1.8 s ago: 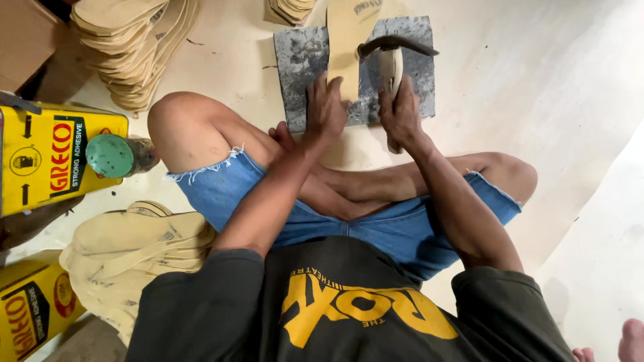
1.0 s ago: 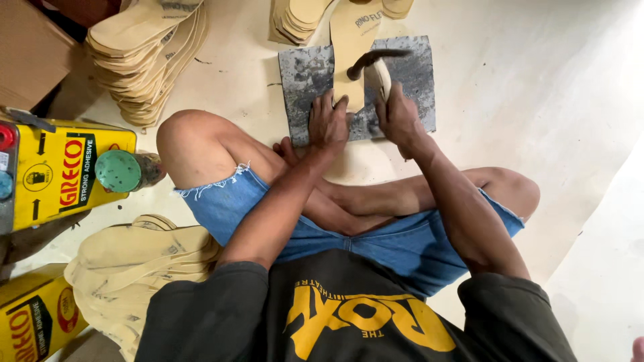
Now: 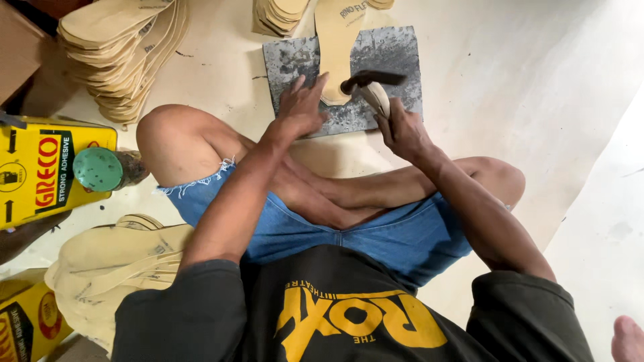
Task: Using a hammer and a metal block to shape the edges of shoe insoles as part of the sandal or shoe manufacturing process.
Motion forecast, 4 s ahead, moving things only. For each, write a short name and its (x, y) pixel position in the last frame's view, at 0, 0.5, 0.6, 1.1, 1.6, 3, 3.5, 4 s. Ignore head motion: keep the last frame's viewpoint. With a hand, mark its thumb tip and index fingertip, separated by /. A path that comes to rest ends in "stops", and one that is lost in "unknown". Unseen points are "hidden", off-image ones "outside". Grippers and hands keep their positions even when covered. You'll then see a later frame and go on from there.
wooden-handled hammer: (374, 95) (352, 113) (349, 98) (342, 89) (364, 110) (399, 64) (403, 93) (406, 90)
tan insole: (337, 38) (339, 39) (338, 36) (338, 36) (338, 36) (339, 43) (357, 56) outside
left hand: (330, 118)/(327, 78) (312, 110)/(318, 66) (305, 109)/(302, 51) (325, 103)/(293, 51) (321, 106)/(322, 77) (336, 104)/(320, 81) (367, 97)/(354, 87) outside
right hand: (378, 117)/(387, 111) (354, 133)/(365, 124) (356, 122)/(366, 116) (349, 108)/(358, 102) (361, 125)/(369, 121) (391, 81)/(395, 93) (388, 99)/(390, 111) (385, 98)/(398, 120)

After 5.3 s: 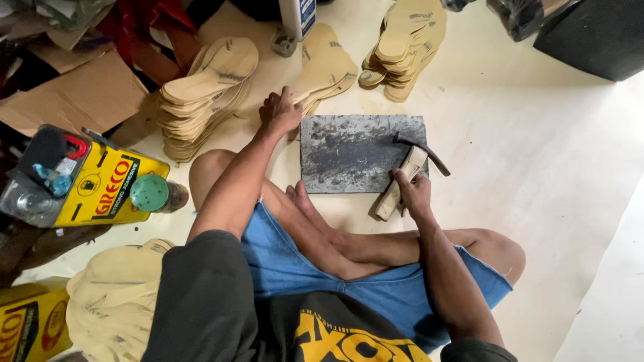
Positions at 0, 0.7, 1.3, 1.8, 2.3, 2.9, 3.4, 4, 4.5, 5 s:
wooden-handled hammer: (412, 166) (413, 155) (372, 130) (401, 149) (391, 161) (379, 175) (368, 171) (375, 132) (398, 149) (388, 179)
tan insole: (324, 70) (369, 120) (369, 117) (371, 122) stops
left hand: (299, 103)/(292, 99) (361, 171)/(354, 154) (363, 169)/(355, 153) (359, 173)/(354, 156) (347, 168)/(356, 159) (338, 167)/(348, 142) (349, 155)/(325, 131) (350, 169)/(329, 134) (355, 168)/(346, 153) (340, 170)/(347, 151)
right hand: (399, 174)/(400, 182) (397, 171)/(407, 172) (369, 153)/(380, 150) (387, 178)/(394, 169) (390, 183)/(401, 179) (384, 192)/(390, 187) (372, 184)/(376, 178) (374, 152)/(377, 151) (393, 172)/(404, 171) (388, 194)/(398, 189)

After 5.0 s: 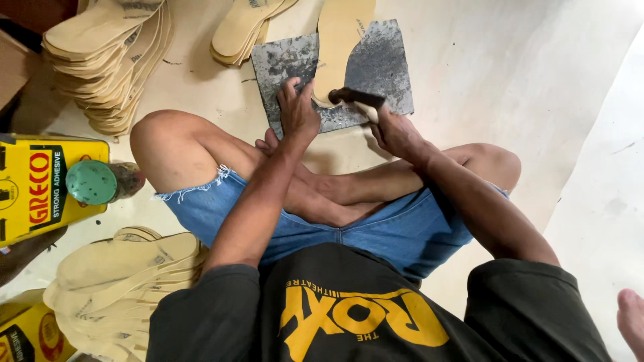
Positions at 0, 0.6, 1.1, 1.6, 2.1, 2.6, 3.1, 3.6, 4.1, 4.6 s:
wooden-handled hammer: (365, 109) (350, 84) (397, 84) (401, 72) (399, 75) (398, 78) (343, 63) (354, 57) (375, 71) (361, 93)
tan insole: (338, 42) (339, 39) (341, 36) outside outside stops
tan insole: (243, 18) (243, 18) (243, 18) (243, 18) outside (322, 37) stops
left hand: (309, 108)/(313, 83) (308, 102)/(294, 72) (331, 95)/(311, 77) outside (253, 38)/(243, 2) (338, 116)/(328, 85) (336, 99)/(323, 82) (324, 110)/(319, 83) (321, 98)/(323, 81) (312, 101)/(312, 70)
right hand: (369, 126)/(378, 118) (355, 110)/(366, 106) (387, 97)/(386, 96) (381, 86)/(381, 97) (380, 88)/(381, 95) (383, 90)/(385, 94) (330, 86)/(342, 78) (343, 83)/(358, 77) (360, 98)/(372, 92) (364, 119)/(375, 110)

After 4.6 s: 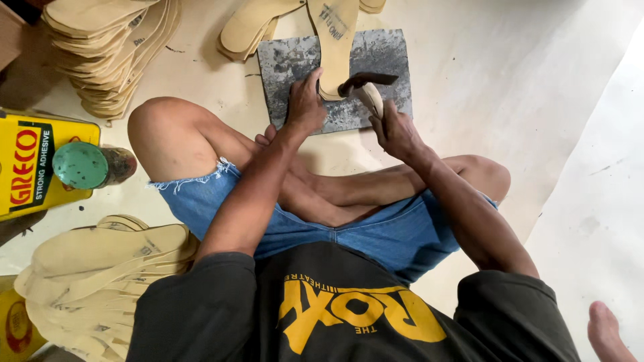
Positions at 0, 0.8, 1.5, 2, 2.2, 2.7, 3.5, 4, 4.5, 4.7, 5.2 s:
wooden-handled hammer: (369, 96) (348, 90) (354, 96) (387, 87) (388, 67) (405, 101) (406, 89) (405, 87) (402, 89) (400, 91) (385, 47)
tan insole: (335, 35) (339, 32) (338, 35) (339, 36) (340, 34) (332, 28) outside outside outside hidden hidden
tan insole: (254, 16) (254, 16) (254, 16) (254, 16) (254, 16) (254, 16) (254, 16) (258, 6) outside (335, 36) (332, 32)
left hand: (318, 100)/(321, 68) (331, 97)/(297, 56) (332, 97)/(300, 60) (333, 100)/(324, 78) (335, 98)/(324, 74) (333, 90)/(319, 73) outside (326, 11)/outside (345, 44)/(313, 33) (338, 113)/(335, 81) (333, 104)/(326, 80)
right hand: (370, 121)/(381, 113) (354, 114)/(358, 87) (357, 116)/(364, 101) (372, 109)/(384, 104) (379, 94)/(391, 92) (394, 111)/(392, 112) (388, 92)/(386, 105) (387, 94)/(385, 106) (386, 98)/(383, 108) (387, 99)/(384, 107) (363, 70)/(379, 54)

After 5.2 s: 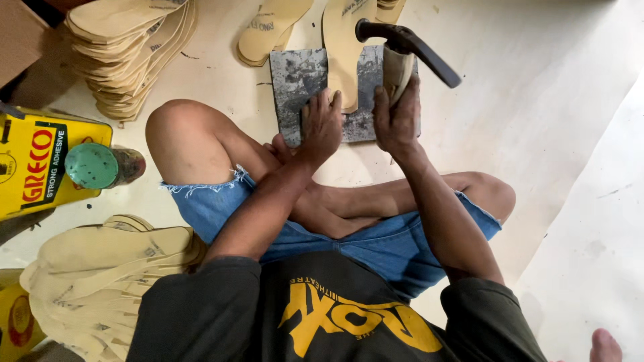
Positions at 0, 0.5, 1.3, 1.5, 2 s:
wooden-handled hammer: (399, 68) (375, 78) (382, 99) (377, 117) (365, 124)
left hand: (343, 117)/(338, 94) (338, 124)/(338, 97) (339, 125)/(332, 88) (338, 123)/(332, 85) (331, 118)/(324, 81)
right hand: (376, 89)/(392, 75) (359, 100)/(371, 96) (379, 124)/(391, 119) (379, 133)/(388, 125) (363, 139)/(357, 121)

